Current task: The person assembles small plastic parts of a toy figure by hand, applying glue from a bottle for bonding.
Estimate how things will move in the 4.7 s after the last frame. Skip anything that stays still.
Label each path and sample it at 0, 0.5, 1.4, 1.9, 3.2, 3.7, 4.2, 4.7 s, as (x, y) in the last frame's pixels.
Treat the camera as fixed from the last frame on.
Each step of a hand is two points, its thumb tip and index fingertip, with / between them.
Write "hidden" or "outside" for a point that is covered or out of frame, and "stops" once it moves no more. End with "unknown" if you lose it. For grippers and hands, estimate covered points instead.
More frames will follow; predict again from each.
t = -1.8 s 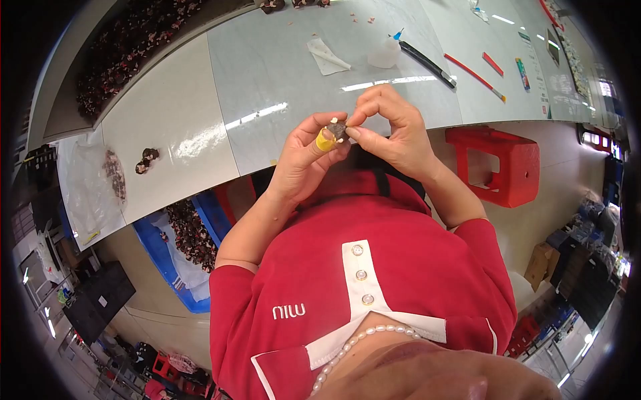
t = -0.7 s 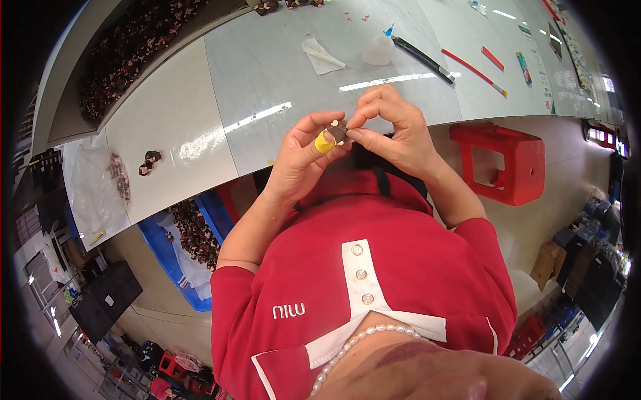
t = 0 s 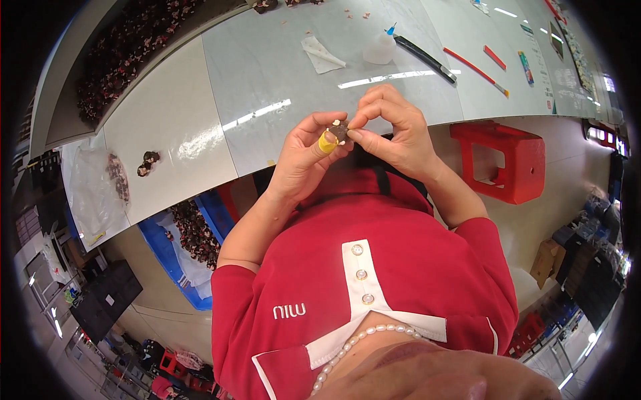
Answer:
small brown-haired toy figure: (339, 132) (339, 131) (366, 176) (347, 143) (335, 123) (341, 123) (342, 121) (346, 124)
left hand: (329, 135)/(341, 115) (329, 135)/(341, 115) (358, 215)/(369, 148) (343, 158)/(351, 119) (314, 111)/(342, 106) (325, 122)/(347, 110) (329, 121)/(349, 114) (323, 117)/(347, 108)
right hand: (359, 134)/(360, 127) (357, 133)/(360, 126) (384, 182)/(393, 179) (371, 149)/(374, 141) (336, 137)/(326, 111) (351, 123)/(335, 96) (351, 129)/(332, 110) (348, 136)/(345, 115)

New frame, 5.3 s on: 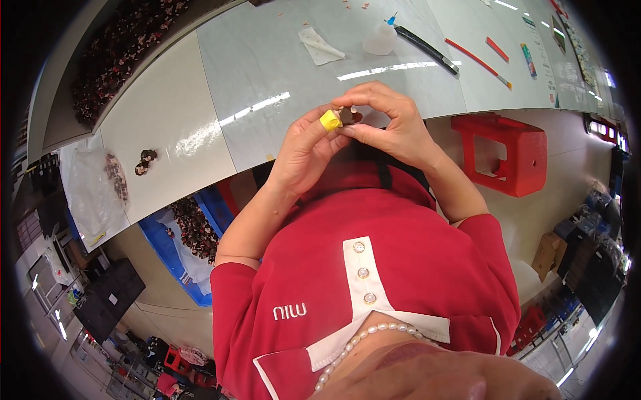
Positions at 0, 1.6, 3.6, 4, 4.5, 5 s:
left hand: (327, 115)/(347, 103) (337, 121)/(343, 100) (348, 131)/(330, 94) (350, 135)/(335, 97) (324, 114)/(339, 91) (330, 116)/(351, 95)

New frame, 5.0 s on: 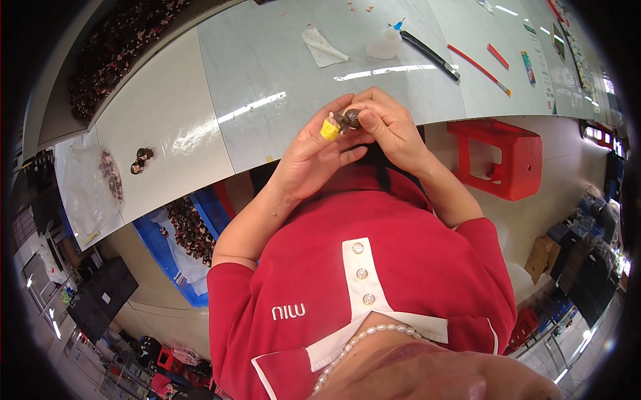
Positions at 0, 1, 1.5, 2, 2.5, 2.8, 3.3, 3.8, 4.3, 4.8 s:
small brown-haired toy figure: (347, 120) (192, 120) (137, 135) stops
small brown-haired toy figure: hidden hidden hidden (243, 46) (331, 130) (342, 121) (338, 113) (338, 110) (336, 114) (338, 122)
left hand: (332, 120)/(352, 99) (193, 125)/(178, 108) outside (242, 51)/(238, 29) (316, 130)/(323, 108) (329, 118)/(332, 99) (322, 111)/(325, 98) (321, 110)/(324, 90) (343, 134)/(331, 89) (311, 120)/(348, 108)
right hand: (360, 115)/(346, 114) (360, 110)/(353, 85) (360, 97)/(356, 89) (352, 99)/(350, 84) (345, 147)/(343, 114) (361, 128)/(353, 106) (344, 130)/(341, 99) (343, 130)/(343, 97) (347, 131)/(344, 98) (345, 130)/(339, 103)

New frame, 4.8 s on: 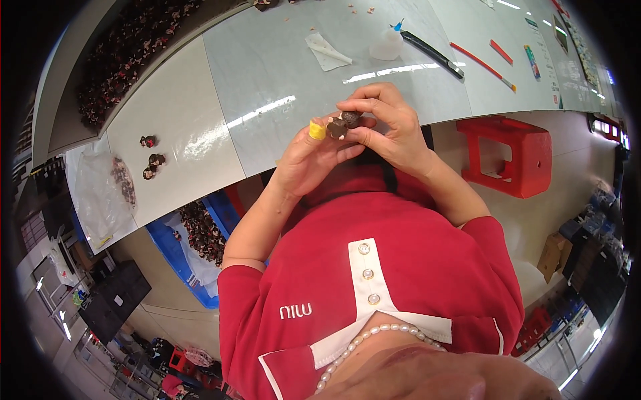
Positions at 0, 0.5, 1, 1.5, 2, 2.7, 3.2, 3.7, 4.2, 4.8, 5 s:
small brown-haired toy figure: (344, 124) (345, 125) (346, 123) (346, 124) (344, 122) (346, 117) (349, 119) (350, 125) (349, 128) (351, 142) (351, 143)
left hand: (317, 123)/(354, 110) (323, 122)/(355, 108) (320, 119)/(352, 114) (328, 126)/(357, 113) (321, 124)/(353, 108) (324, 118)/(354, 113) (325, 120)/(355, 110) (326, 124)/(363, 111) (323, 126)/(360, 116) (329, 141)/(363, 128) (331, 143)/(363, 131)
right hand: (352, 132)/(344, 106) (353, 132)/(344, 108) (352, 136)/(345, 110) (353, 137)/(346, 114) (353, 135)/(346, 110) (358, 121)/(346, 109) (357, 128)/(345, 108) (355, 135)/(364, 111) (360, 143)/(362, 117) (369, 138)/(350, 125) (368, 141)/(352, 129)

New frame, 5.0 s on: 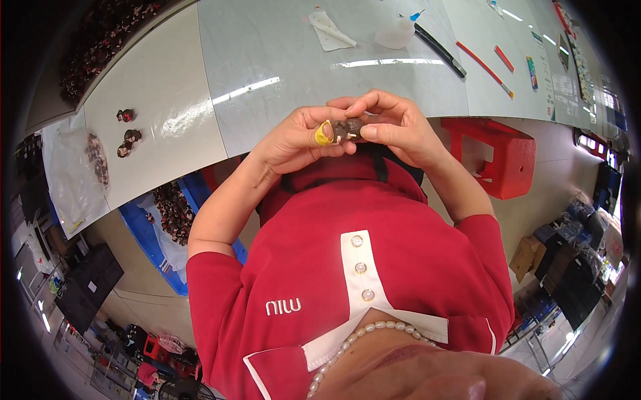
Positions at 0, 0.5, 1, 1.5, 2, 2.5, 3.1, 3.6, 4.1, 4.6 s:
small brown-haired toy figure: (348, 129) (347, 123) (348, 118) (348, 119) (348, 119) (348, 119) (353, 101) (356, 97) (355, 100) (353, 102)
left hand: (327, 127)/(359, 117) (328, 116)/(360, 115) (334, 124)/(358, 99) (322, 117)/(358, 106) (319, 109)/(359, 107) (321, 107)/(358, 109) (332, 96)/(362, 96) (332, 99)/(365, 92) (341, 104)/(367, 83) (330, 99)/(363, 92)
right hand: (365, 129)/(350, 114) (367, 123)/(353, 109) (371, 119)/(356, 102) (365, 125)/(355, 99) (363, 127)/(351, 105) (359, 129)/(349, 109) (367, 105)/(352, 90) (362, 108)/(356, 80) (365, 110)/(359, 81) (363, 114)/(360, 85)

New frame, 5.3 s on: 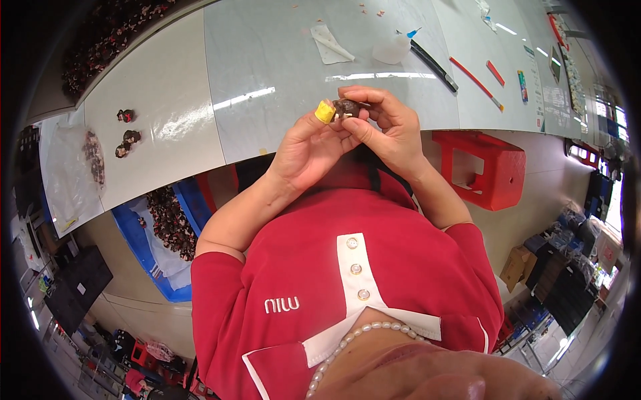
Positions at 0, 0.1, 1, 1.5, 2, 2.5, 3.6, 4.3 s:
small brown-haired toy figure: (346, 110) (346, 107) (349, 116) (345, 113) (336, 104) (331, 93) (344, 109) (337, 105)
left hand: (323, 104)/(351, 100) (322, 101)/(350, 100) (336, 111)/(356, 108) (328, 106)/(352, 103) (315, 100)/(346, 96) (311, 91)/(336, 80) (352, 126)/(338, 90) (347, 125)/(345, 86)
right hand: (352, 122)/(349, 95) (352, 122)/(349, 94) (365, 111)/(357, 101) (363, 116)/(353, 103) (347, 113)/(349, 92) (341, 100)/(344, 81) (366, 117)/(360, 89) (386, 60)/(416, 31)

